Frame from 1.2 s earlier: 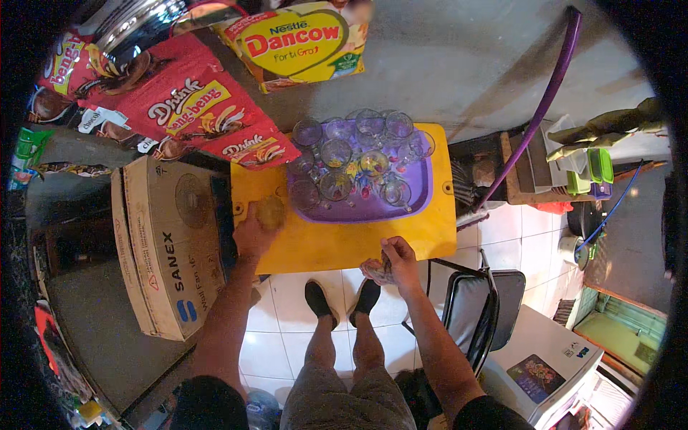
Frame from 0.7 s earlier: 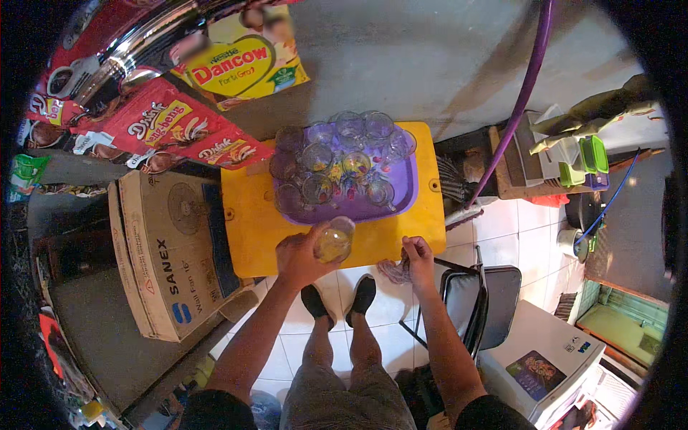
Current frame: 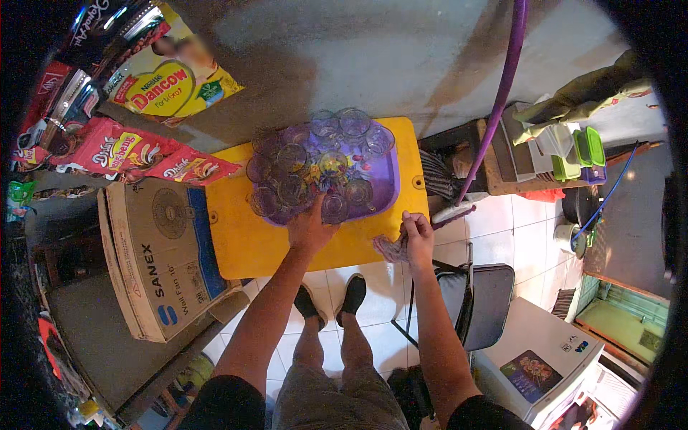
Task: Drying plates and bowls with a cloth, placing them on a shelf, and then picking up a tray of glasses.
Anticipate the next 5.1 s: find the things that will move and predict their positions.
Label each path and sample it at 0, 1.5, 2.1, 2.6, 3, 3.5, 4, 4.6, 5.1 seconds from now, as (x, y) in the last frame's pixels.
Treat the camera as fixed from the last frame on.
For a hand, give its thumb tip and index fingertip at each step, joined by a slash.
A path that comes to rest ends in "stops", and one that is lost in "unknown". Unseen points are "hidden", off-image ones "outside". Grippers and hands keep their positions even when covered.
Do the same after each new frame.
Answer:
purple tray of glasses: (326, 175) (328, 191) (314, 266) (297, 348) (269, 397) outside outside outside outside
clear glass mug: (333, 206) (335, 225) (343, 313) (334, 373) (303, 420) outside outside outside outside
small patterned drying cloth: (392, 248) (409, 218) hidden hidden hidden hidden hidden hidden hidden
left hand: (340, 222)/(323, 189) (254, 191)/(242, 177) (237, 295)/(243, 291) (246, 395)/(257, 395) outside outside outside outside outside
right hand: (407, 213)/(406, 223) (398, 164)/(401, 168) (392, 221)/(390, 221) (350, 266)/(346, 262) (269, 326)/(268, 320) (187, 407)/(196, 402) (159, 417)/(168, 415) (153, 421)/(159, 418) outside

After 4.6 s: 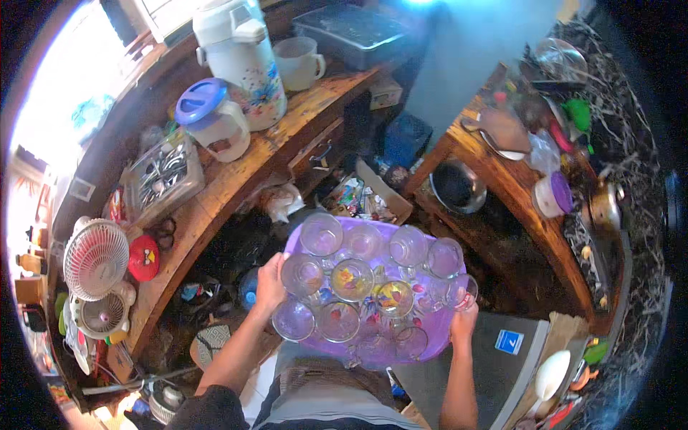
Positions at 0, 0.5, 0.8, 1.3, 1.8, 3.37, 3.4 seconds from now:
purple tray of glasses: (371, 292) (299, 274) (277, 277) (283, 298) (245, 347) (220, 343) (220, 343)
clear glass mug: (374, 350) (335, 327) (315, 325) (325, 334) (278, 369) (246, 352) (246, 352)
left hand: (287, 259)/(287, 264) (229, 290)/(220, 283) (197, 301)/(207, 299) (244, 335)/(228, 330) (215, 384)/(223, 382) (209, 383)/(215, 380) (209, 383)/(215, 380)
right hand: (464, 292)/(454, 297) (393, 217)/(387, 225) (359, 211)/(354, 218) (346, 234)/(342, 238) (268, 289)/(270, 294) (226, 295)/(235, 295) (227, 295)/(236, 295)

